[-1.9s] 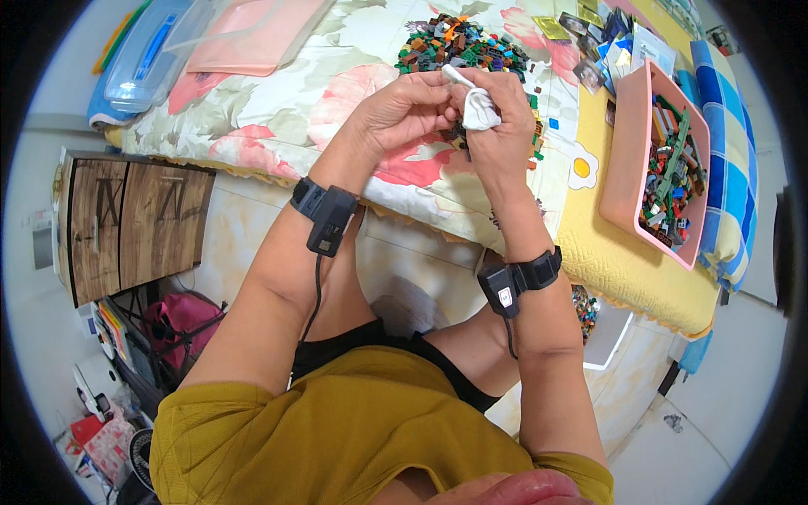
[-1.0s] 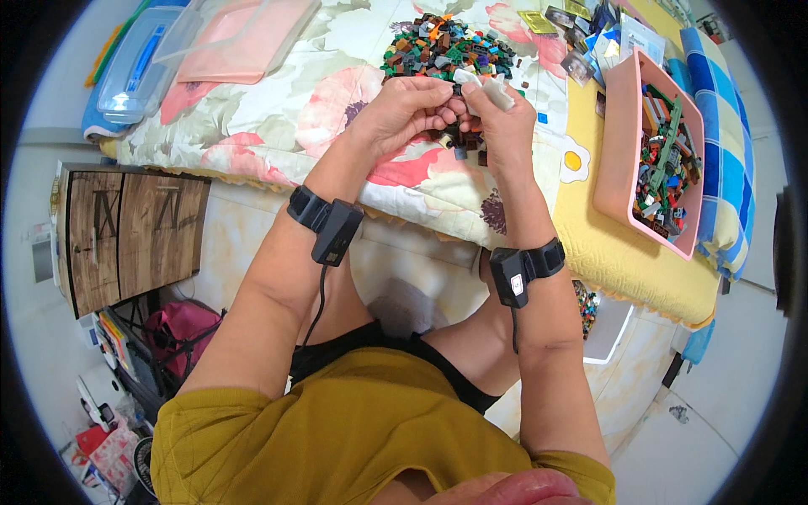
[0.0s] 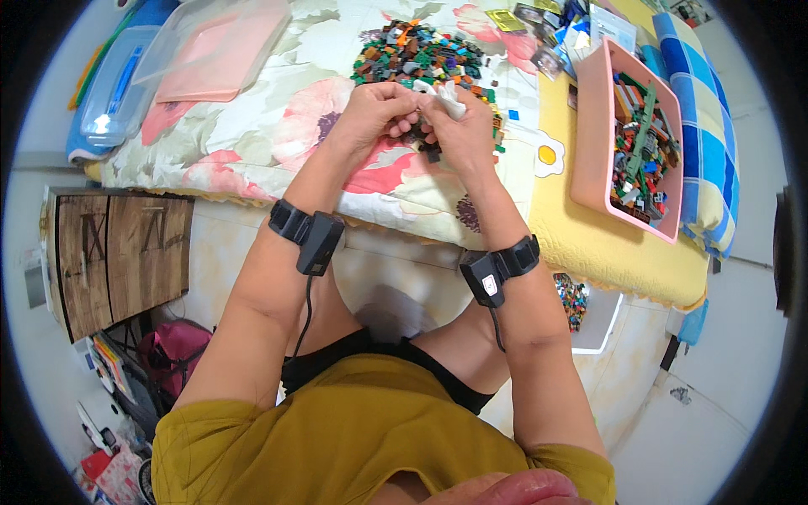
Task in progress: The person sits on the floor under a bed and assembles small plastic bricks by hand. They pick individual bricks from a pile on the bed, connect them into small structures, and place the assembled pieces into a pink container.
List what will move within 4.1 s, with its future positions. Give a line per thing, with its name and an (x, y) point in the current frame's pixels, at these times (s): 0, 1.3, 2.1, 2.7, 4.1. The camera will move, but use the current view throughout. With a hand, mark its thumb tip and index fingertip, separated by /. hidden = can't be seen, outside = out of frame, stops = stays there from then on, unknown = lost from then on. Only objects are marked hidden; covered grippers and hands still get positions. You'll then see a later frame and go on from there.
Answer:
white wiping cloth: (447, 100) (511, 103) (679, 184) (501, 154) (615, 153)
left hand: (417, 97)/(418, 104) (419, 97)/(418, 94) (382, 131)/(377, 121) (378, 104)/(381, 105) (381, 119)/(374, 113)
right hand: (422, 100)/(426, 106) (503, 128)/(501, 106) (682, 175)/(694, 167) (484, 143)/(479, 133) (613, 136)/(616, 140)

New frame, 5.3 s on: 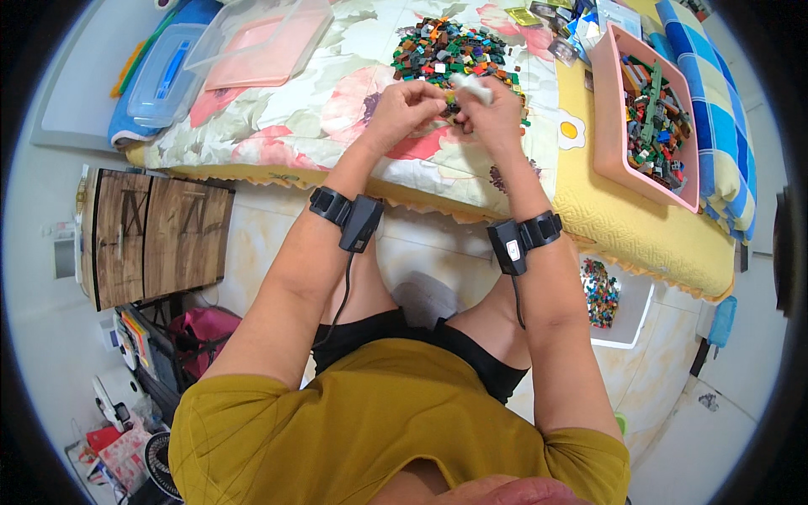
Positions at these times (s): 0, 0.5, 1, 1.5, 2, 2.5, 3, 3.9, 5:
white wiping cloth: (472, 88) (678, 155) (552, 95) (534, 92) (464, 92) (653, 107) (604, 91) (675, 134) (466, 92)
left hand: (437, 103)/(442, 100) (401, 93)/(396, 78) (416, 92)/(411, 78) (409, 94)/(402, 75) (445, 106)/(445, 68) (397, 88)/(395, 79) (423, 88)/(418, 86) (418, 93)/(420, 85) (442, 91)/(452, 92)
right hand: (457, 93)/(459, 88) (679, 136)/(682, 142) (536, 79)/(533, 84) (515, 80)/(511, 89) (452, 91)/(449, 93) (645, 92)/(654, 96) (593, 82)/(600, 81) (671, 128)/(689, 127) (457, 88)/(454, 84)

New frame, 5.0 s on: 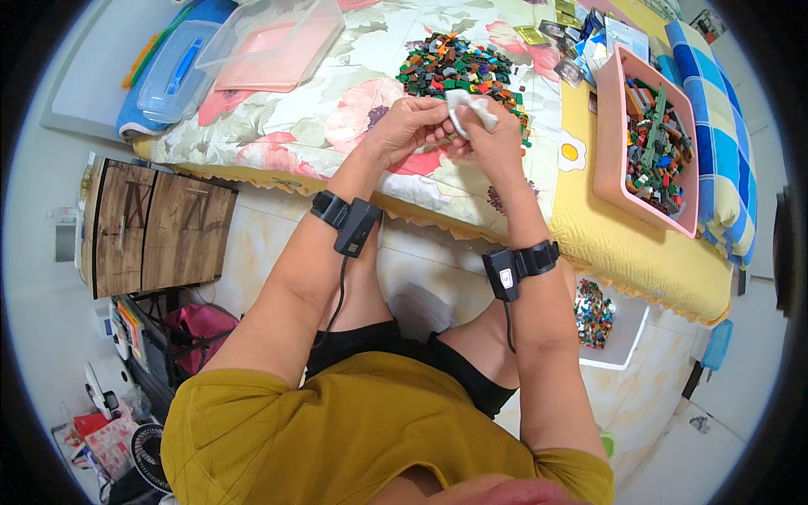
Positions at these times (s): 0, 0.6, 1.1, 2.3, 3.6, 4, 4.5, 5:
white wiping cloth: (470, 110) (668, 155) (555, 100) (589, 99) (482, 107) (564, 92) (681, 161) (498, 89)
left hand: (445, 108)/(456, 109) (415, 101)/(418, 81) (418, 88)/(418, 79) (430, 93)/(431, 83) (457, 114)/(460, 104) (437, 95)/(436, 82) (402, 86)/(401, 76) (450, 98)/(454, 93)
right hand: (460, 105)/(458, 102) (670, 142)/(667, 136) (543, 90)/(541, 88) (590, 92)/(582, 77) (470, 102)/(464, 107) (558, 90)/(556, 82) (682, 156)/(685, 150) (498, 92)/(502, 84)

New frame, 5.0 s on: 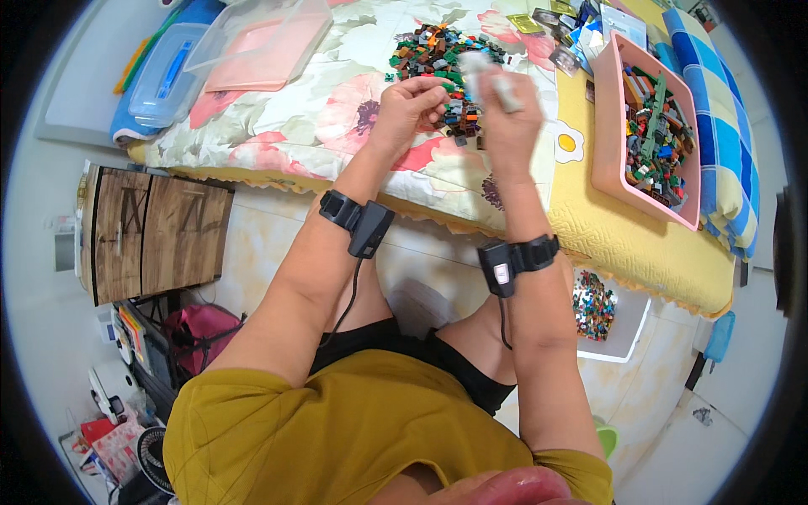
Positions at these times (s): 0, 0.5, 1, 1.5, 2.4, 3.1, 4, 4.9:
white wiping cloth: (490, 80) (486, 86) (670, 135) (463, 93) (680, 156) (526, 84) (470, 96) (664, 135)
left hand: (441, 91)/(446, 85) (451, 95)/(455, 84) (389, 82)/(389, 70) (447, 95)/(458, 97) (404, 83)/(404, 72) (435, 83)/(443, 78) (457, 112)/(459, 99) (403, 98)/(404, 90)
right hand: (489, 83)/(493, 74) (485, 82)/(482, 81) (670, 131)/(675, 131) (466, 98)/(470, 81) (682, 144)/(688, 149) (517, 79)/(517, 76) (462, 97)/(467, 98) (664, 133)/(658, 103)

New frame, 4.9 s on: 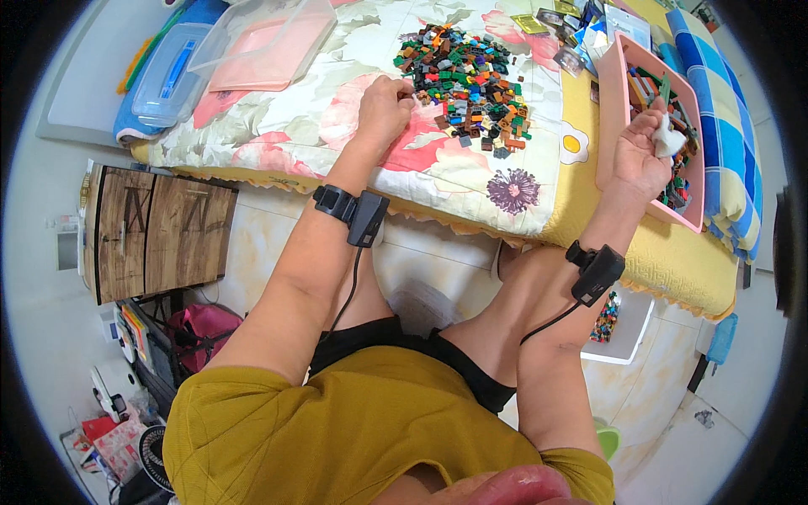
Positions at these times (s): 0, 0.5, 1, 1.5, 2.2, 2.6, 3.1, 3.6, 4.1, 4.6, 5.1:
white wiping cloth: (668, 136) (667, 134) (479, 87) (528, 82) (650, 122) (533, 82) (461, 92) (666, 125) (669, 133) (513, 88) (473, 85)
left hand: (408, 98)/(408, 91) (426, 83)/(432, 75) (455, 94)/(462, 89) (453, 90)/(457, 82) (402, 78)/(399, 66) (425, 77)/(414, 65) (455, 105)/(454, 90) (417, 83)/(420, 75) (438, 98)/(435, 86) (451, 87)/(459, 80) (454, 95)/(452, 92)
right hand: (668, 134)/(662, 104) (672, 142)/(669, 122) (484, 90)/(488, 73) (530, 80)/(529, 74) (647, 122)/(652, 118) (530, 82)/(528, 78) (460, 98)/(467, 93) (656, 119)/(668, 119) (665, 129)/(678, 131) (502, 83)/(502, 81) (471, 88)/(475, 91)

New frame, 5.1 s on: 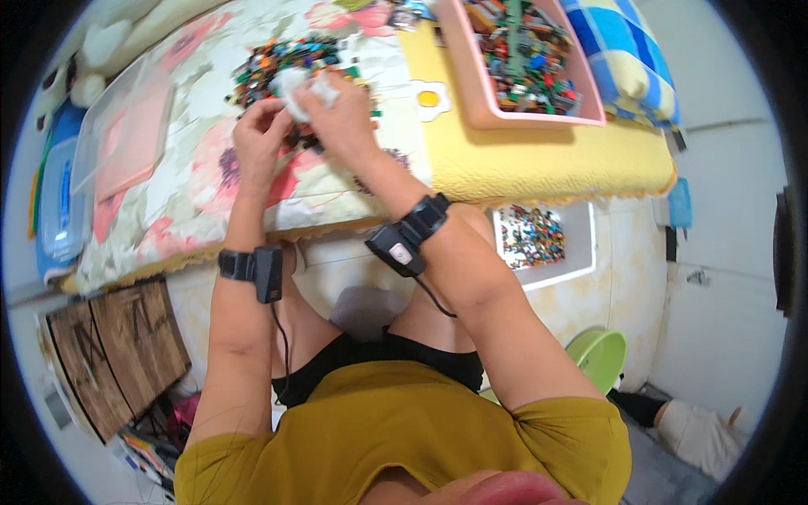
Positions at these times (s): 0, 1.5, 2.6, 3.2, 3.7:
white wiping cloth: (303, 91) (325, 80) (400, 33) (513, 35) (478, 36)
left hand: (292, 109)/(291, 106) (270, 112)/(271, 113) (253, 108)/(257, 103) (259, 135)/(255, 130) (269, 128)/(263, 129)
right hand: (300, 95)/(309, 95) (319, 84)/(322, 75) (388, 44)/(392, 29) (510, 34)/(524, 31) (477, 37)/(481, 39)

